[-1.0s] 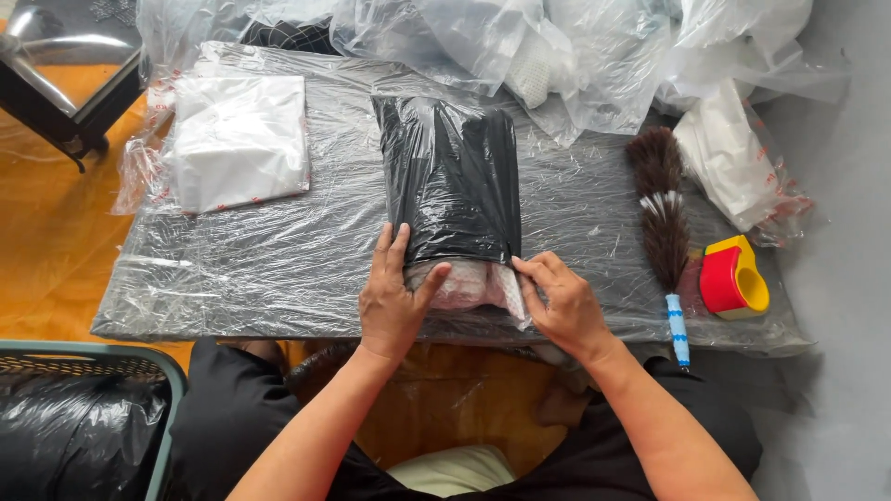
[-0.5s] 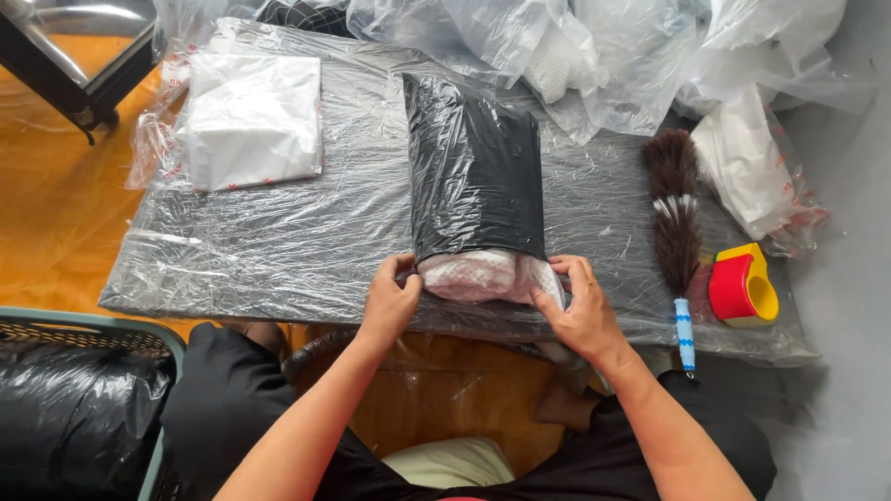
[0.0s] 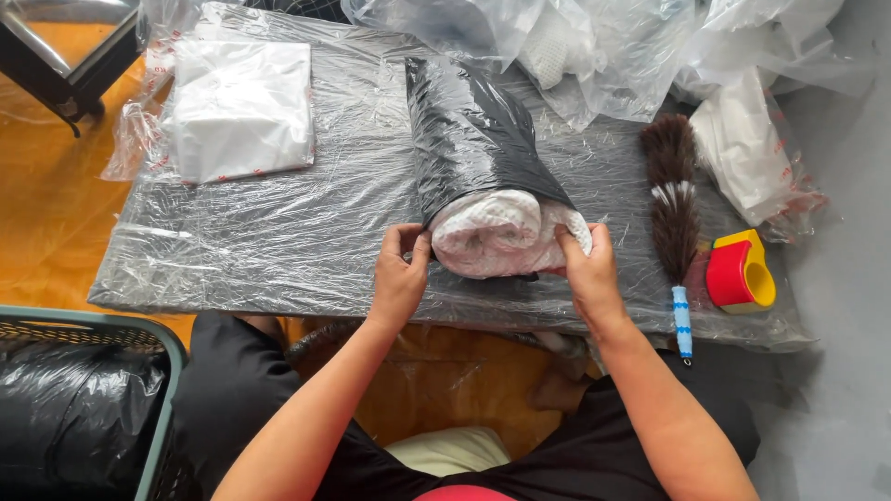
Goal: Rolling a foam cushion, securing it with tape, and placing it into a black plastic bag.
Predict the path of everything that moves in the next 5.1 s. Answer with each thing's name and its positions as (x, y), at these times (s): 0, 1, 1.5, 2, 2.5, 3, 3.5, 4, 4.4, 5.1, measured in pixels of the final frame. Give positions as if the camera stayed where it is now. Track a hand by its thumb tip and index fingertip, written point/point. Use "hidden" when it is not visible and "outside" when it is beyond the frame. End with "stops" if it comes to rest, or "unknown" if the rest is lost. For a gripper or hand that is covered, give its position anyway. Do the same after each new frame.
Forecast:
rolled foam cushion in black plastic bag: (483, 174) (475, 173) (479, 173) (472, 178) (458, 187) (462, 185) (460, 184) (463, 182) (487, 178) (496, 200)
left hand: (425, 235)/(423, 229) (405, 234)/(409, 233) (408, 241)/(415, 235) (435, 256)/(409, 243) (456, 271)/(447, 214) (464, 263)/(444, 214) (501, 303)/(415, 216) (498, 290)/(454, 225) (496, 281)/(452, 227) (472, 239)/(447, 211)
right hand: (553, 222)/(564, 227) (547, 231)/(557, 235) (553, 234)/(562, 239) (539, 246)/(553, 248) (508, 274)/(504, 231) (481, 302)/(505, 243) (492, 298)/(515, 249) (492, 288)/(504, 254) (508, 290)/(520, 257) outside

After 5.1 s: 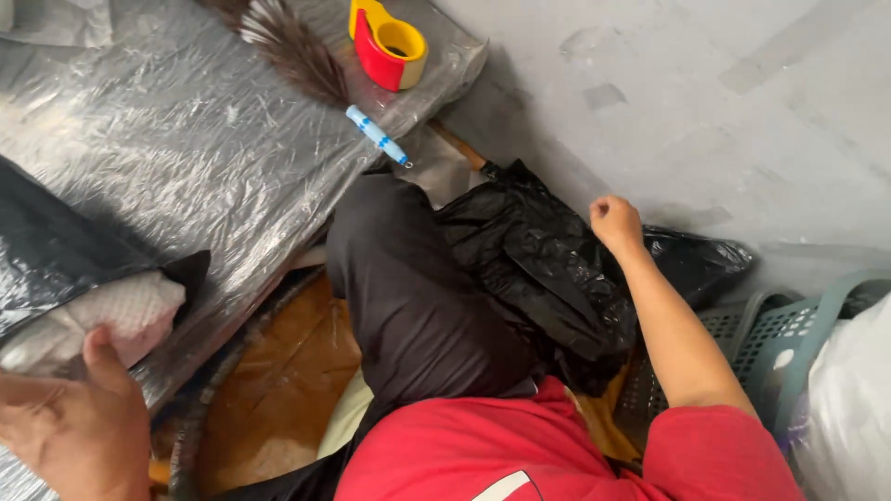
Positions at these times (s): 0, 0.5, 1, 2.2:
rolled foam cushion in black plastic bag: (63, 271) (73, 257) (11, 239) outside
empty black plastic bag: (536, 257) (529, 249) (551, 210) outside
left hand: (96, 332)/outside (98, 312)/(6, 347) (104, 313)/outside (141, 473)/(125, 470)
right hand: (593, 210)/(594, 211) (561, 265)/(565, 267) (595, 180)/(595, 181) (328, 488)/(306, 476)

